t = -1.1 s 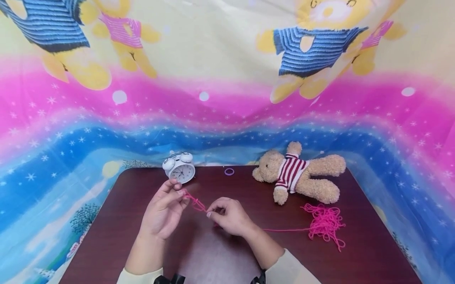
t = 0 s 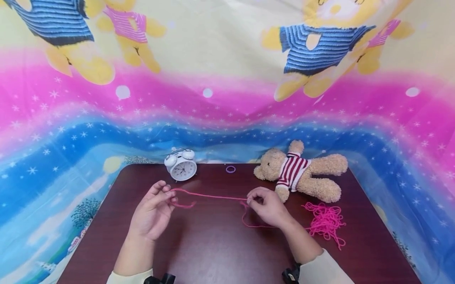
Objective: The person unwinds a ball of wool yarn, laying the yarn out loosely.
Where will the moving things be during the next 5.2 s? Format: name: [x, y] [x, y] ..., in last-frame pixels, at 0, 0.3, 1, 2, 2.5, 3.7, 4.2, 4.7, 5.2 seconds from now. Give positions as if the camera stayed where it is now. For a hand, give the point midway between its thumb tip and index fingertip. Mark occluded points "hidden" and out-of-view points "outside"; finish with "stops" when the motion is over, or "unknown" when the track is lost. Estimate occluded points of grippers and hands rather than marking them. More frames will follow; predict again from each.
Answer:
pink wool yarn: [326, 221] [327, 220] [332, 217] [323, 222] [327, 221] [325, 221] [325, 221] [319, 219] [317, 219]
left hand: [164, 189] [160, 189] [159, 190] [206, 197] [232, 199] [279, 208] [291, 214] [295, 221] [290, 220]
right hand: [244, 202] [257, 199] [281, 202] [328, 209] [355, 213] [375, 217] [342, 216] [319, 222] [316, 221]

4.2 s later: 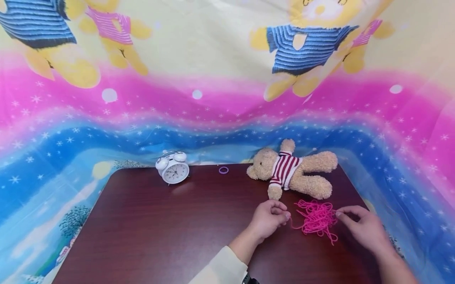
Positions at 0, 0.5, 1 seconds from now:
right hand: [333, 212] [312, 219] [309, 218]

